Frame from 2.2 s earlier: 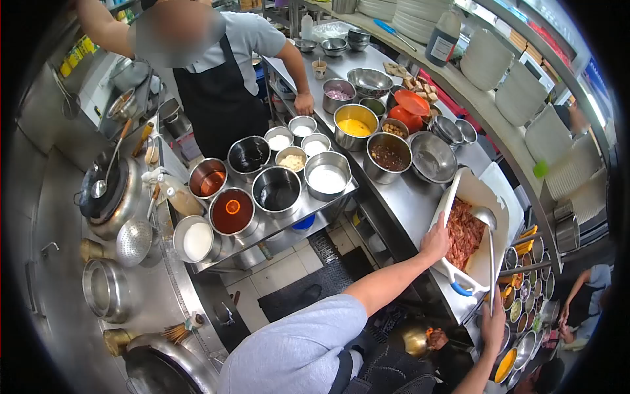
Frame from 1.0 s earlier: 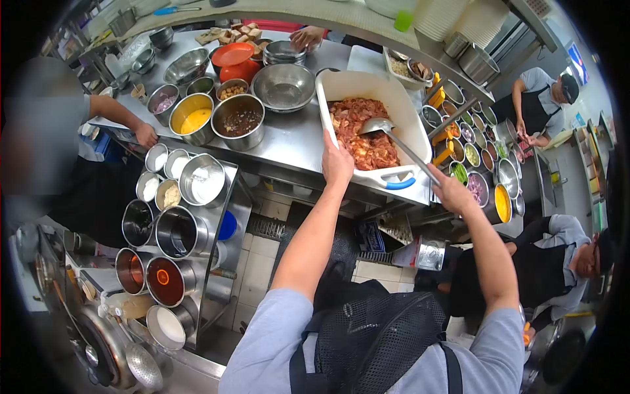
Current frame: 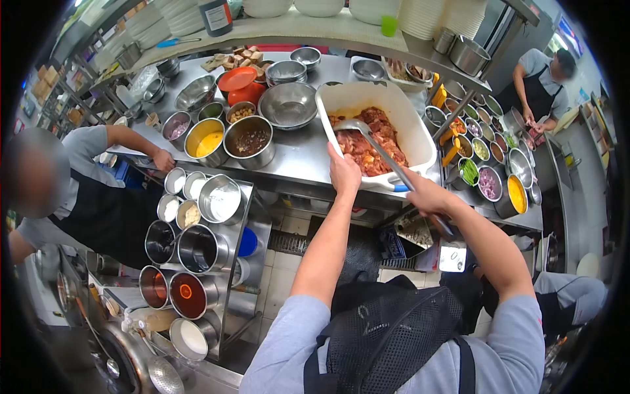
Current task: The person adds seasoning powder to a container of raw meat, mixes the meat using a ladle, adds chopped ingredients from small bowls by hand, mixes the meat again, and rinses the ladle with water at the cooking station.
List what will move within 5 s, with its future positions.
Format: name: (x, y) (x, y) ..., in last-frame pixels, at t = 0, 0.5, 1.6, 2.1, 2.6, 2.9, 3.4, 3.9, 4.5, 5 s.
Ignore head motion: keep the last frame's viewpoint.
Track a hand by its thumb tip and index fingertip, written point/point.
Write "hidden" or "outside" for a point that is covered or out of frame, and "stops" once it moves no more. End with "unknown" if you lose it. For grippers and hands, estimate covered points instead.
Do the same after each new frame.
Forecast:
long steel ladle with wooden handle: (396, 168) (414, 135) (396, 154) (445, 175) (450, 172) (425, 169) (425, 150) (412, 162) (462, 176) (411, 154)
right hand: (413, 195)/(402, 171) (435, 155)/(426, 135) (414, 178)/(409, 169) (486, 213)/(481, 190) (480, 197)/(466, 170) (455, 195)/(440, 170) (444, 179)/(441, 156) (439, 189)/(430, 164) (492, 204)/(485, 180) (429, 183)/(430, 167)

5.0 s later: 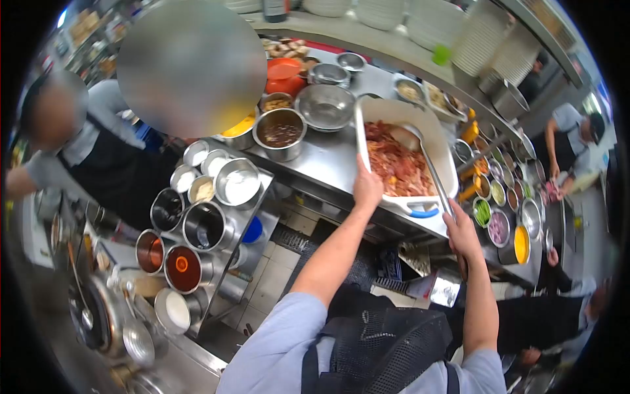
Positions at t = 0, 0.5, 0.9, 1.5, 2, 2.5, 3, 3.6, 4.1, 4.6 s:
long steel ladle with wooden handle: (435, 184) (415, 181) (449, 205) (412, 169) (441, 204) (477, 221) (445, 193) (416, 171) (441, 202) (483, 207)
right hand: (446, 217)/(450, 201) (416, 199)/(423, 178) (458, 242)/(463, 220) (414, 180)/(415, 170) (458, 240)/(455, 211) (501, 255)/(495, 224) (459, 223)/(457, 198) (416, 183)/(418, 170) (470, 242)/(464, 215) (513, 242)/(505, 211)

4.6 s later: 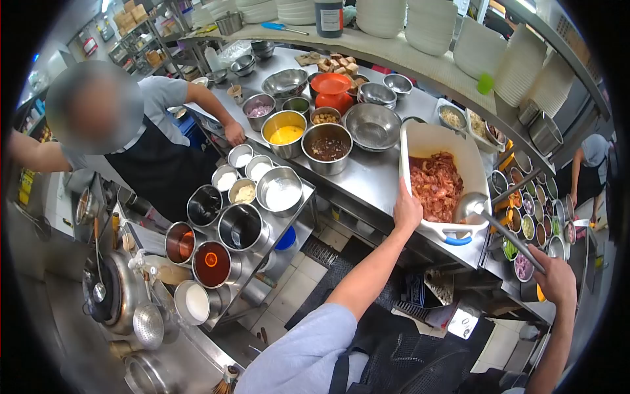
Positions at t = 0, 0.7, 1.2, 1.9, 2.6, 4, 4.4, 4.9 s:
long steel ladle with wooden handle: (513, 239) (487, 218) (462, 198) (475, 214) (454, 206) (470, 230) (466, 200) (484, 246)
right hand: (537, 276)/(533, 245) (490, 243)/(496, 228) (463, 204)/(464, 207) (474, 227)/(480, 216) (455, 214)/(454, 215) (475, 256)/(484, 240) (466, 210)/(470, 202) (501, 283)/(504, 258)

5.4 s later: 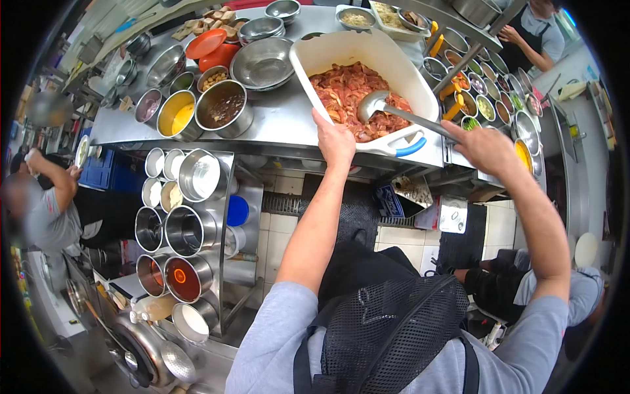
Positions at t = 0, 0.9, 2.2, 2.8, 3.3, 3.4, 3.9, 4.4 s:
long steel ladle with wooden handle: (433, 126) (430, 105) (441, 118) stops
left hand: (337, 126)/(310, 111) (337, 123)/(313, 112) (339, 126)/(328, 129) (338, 127)/(329, 129) (340, 128)/(330, 126) stops
right hand: (462, 150)/(448, 121) (458, 144)/(455, 116) (477, 89)/(476, 90) (477, 90)/(474, 90) (482, 92)/(480, 95) (479, 92)/(478, 95) (494, 91)/(493, 91) (493, 92)/(491, 91)

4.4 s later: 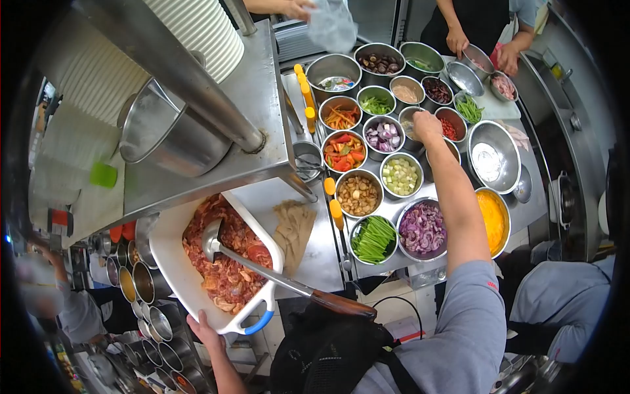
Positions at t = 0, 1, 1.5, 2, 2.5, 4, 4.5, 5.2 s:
white plastic tub of raw meat with blue handle: (218, 259) (217, 260) (217, 261) (217, 260) (218, 259) (219, 261) (215, 259) (187, 284)
handful of minced garlic: hidden hidden hidden hidden (416, 135) (423, 127) (424, 161) (210, 231)
right hand: (420, 124)/(419, 121) (398, 121)/(399, 131) (413, 146)/(401, 135) (407, 141)/(404, 139) (407, 137)/(406, 136) (414, 116)/(416, 120) (398, 154)/(400, 167) (171, 261)/(173, 250)

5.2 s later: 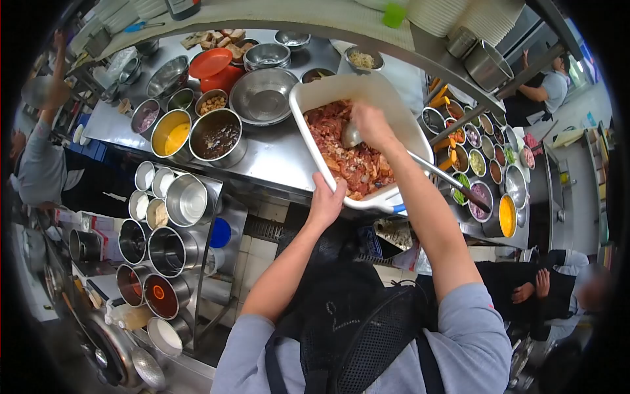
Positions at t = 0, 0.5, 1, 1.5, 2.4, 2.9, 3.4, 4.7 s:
long steel ladle with wooden handle: (425, 164) (425, 164) (419, 161) (414, 177) (464, 175) (421, 171) (388, 153) (422, 163)
handful of minced garlic: (360, 121) (343, 154) (343, 154) hidden hidden hidden hidden hidden
right hand: (351, 114)/(351, 107) (368, 146)/(360, 142) (451, 187)/(444, 166) (447, 202)/(442, 183) (505, 206)/(497, 183) (443, 201)/(442, 182) (401, 174)/(399, 157) (435, 196)/(433, 179)

